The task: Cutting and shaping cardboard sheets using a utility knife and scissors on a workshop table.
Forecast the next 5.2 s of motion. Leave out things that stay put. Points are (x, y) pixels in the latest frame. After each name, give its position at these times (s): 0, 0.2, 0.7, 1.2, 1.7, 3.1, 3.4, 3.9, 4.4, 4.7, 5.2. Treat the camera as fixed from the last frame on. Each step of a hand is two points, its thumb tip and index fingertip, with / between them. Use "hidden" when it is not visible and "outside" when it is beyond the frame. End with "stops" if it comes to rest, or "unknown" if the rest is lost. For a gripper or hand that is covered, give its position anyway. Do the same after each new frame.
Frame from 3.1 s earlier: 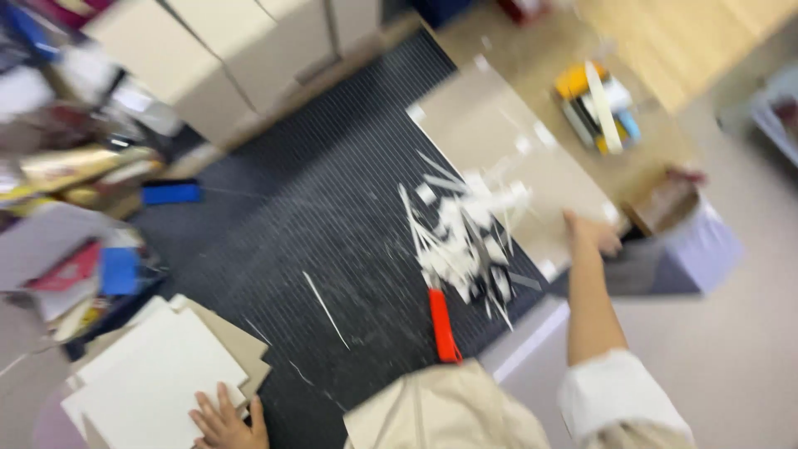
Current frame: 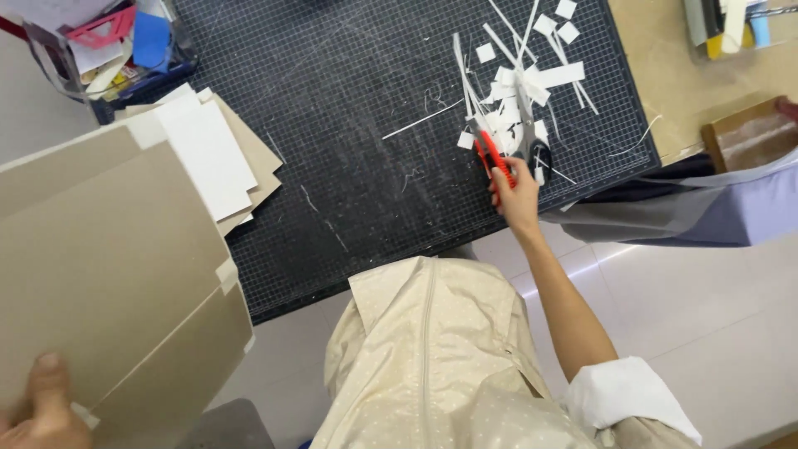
brown cardboard sheet with white corners: (112, 281) (153, 237) (185, 226) (189, 247) (194, 264) (314, 44) (363, 71) (376, 88) (376, 96) stops
red utility knife: (491, 155) (551, 118) (608, 90) (616, 115) (616, 115) (502, 134) (567, 138) (384, 83) (365, 70) (362, 70) (390, 106)
black-handled scissors: (534, 140) (578, 107) (619, 76) stops
pile of white paper scraps: (516, 100) (531, 86) (554, 64) stops
left hand: (62, 342)/(80, 393) (117, 298)/(80, 319) (166, 285)/(136, 308) (170, 313)/(138, 314) (187, 322)/(155, 328) (269, 28)/(257, 10) outside (388, 134)/(353, 80) (395, 140)/(358, 84) (396, 130)/(353, 79) (402, 137)/(352, 80)
right hand: (491, 170)/(494, 162) (549, 135)/(552, 128) (591, 120)/(612, 100) (398, 227)/(377, 204) (407, 146)/(396, 114) (503, 117)/(497, 123) (558, 134)/(559, 123) (390, 104)/(383, 73) (374, 91)/(358, 62) (375, 88)/(361, 66) (404, 125)/(388, 103)

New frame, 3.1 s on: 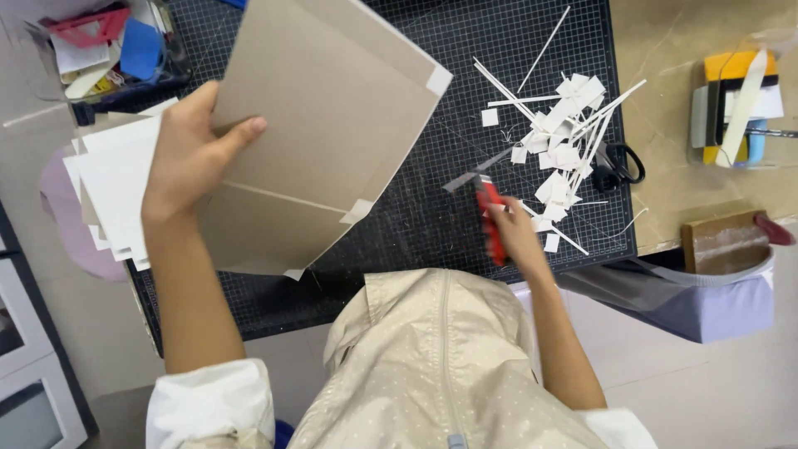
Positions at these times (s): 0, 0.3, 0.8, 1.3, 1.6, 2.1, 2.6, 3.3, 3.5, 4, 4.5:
brown cardboard sheet with white corners: (312, 137) (363, 137) (375, 143) (375, 147) (375, 147) (375, 147) (375, 147) (327, 164) (296, 142) (323, 185) (374, 161)
square brown cardboard panel: hidden hidden hidden hidden hidden hidden hidden (439, 101) (441, 69) (459, 67) (459, 67)
red utility knife: (491, 217) (551, 234) (383, 148) (366, 128) (363, 127) (386, 167) (424, 223) (439, 117) (462, 98) (483, 95) (421, 229)
left hand: (266, 121)/(257, 99) (361, 63)/(352, 48) (381, 189)/(354, 131) (388, 188)/(359, 129) (390, 181)/(355, 126) (395, 190)/(353, 127) (400, 188)/(354, 125) (301, 192)/(285, 185) (263, 165)/(250, 158) (276, 168)/(284, 144) (364, 106)/(413, 70)
right hand: (494, 205)/(488, 205) (543, 234)/(546, 219) (386, 169)/(384, 138) (372, 149)/(360, 121) (374, 147)/(362, 123) (397, 190)/(384, 165) (435, 249)/(423, 221) (416, 167)/(449, 106) (436, 135)/(484, 82) (472, 111)/(481, 89) (432, 248)/(416, 222)

